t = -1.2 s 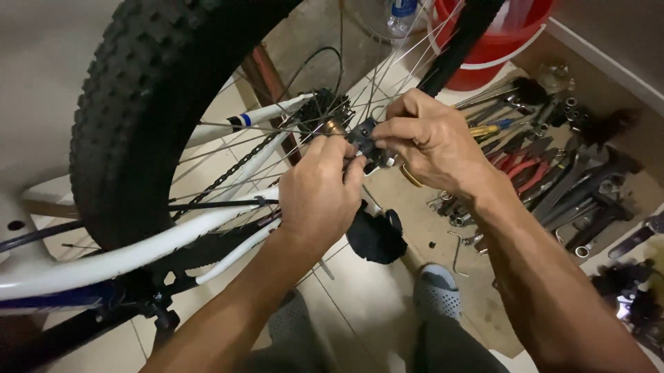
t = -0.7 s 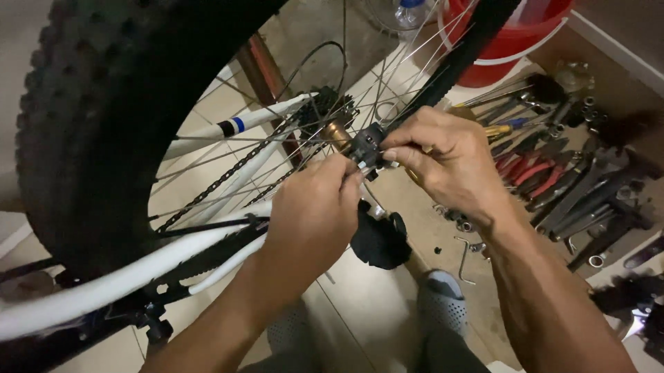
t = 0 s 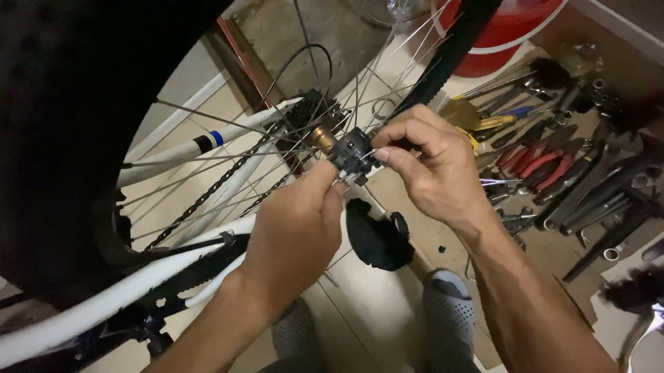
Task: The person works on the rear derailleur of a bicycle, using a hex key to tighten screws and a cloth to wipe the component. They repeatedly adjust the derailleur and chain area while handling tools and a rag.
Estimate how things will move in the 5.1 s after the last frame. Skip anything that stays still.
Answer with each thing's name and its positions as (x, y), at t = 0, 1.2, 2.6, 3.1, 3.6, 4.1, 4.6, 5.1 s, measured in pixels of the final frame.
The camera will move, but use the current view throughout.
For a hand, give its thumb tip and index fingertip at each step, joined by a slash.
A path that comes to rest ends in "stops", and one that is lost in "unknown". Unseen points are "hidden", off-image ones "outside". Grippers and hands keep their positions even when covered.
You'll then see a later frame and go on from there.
thin steel brake cable: (367, 154) (377, 157) (382, 144) (379, 147) (380, 149) (383, 148) (379, 148) (375, 149)
left hand: (338, 183)/(339, 191) (359, 185)/(352, 167) (346, 195)/(347, 161) (339, 191)/(353, 159) (344, 189)/(359, 159) (356, 182)/(357, 154) (347, 182)/(343, 149) (340, 183)/(341, 145)
right hand: (374, 152)/(373, 147) (390, 157)/(387, 133) (409, 134)/(402, 129) (405, 146)/(394, 135) (401, 150)/(394, 139) (447, 212)/(446, 203) (418, 215)/(418, 202) (386, 133)/(384, 130)

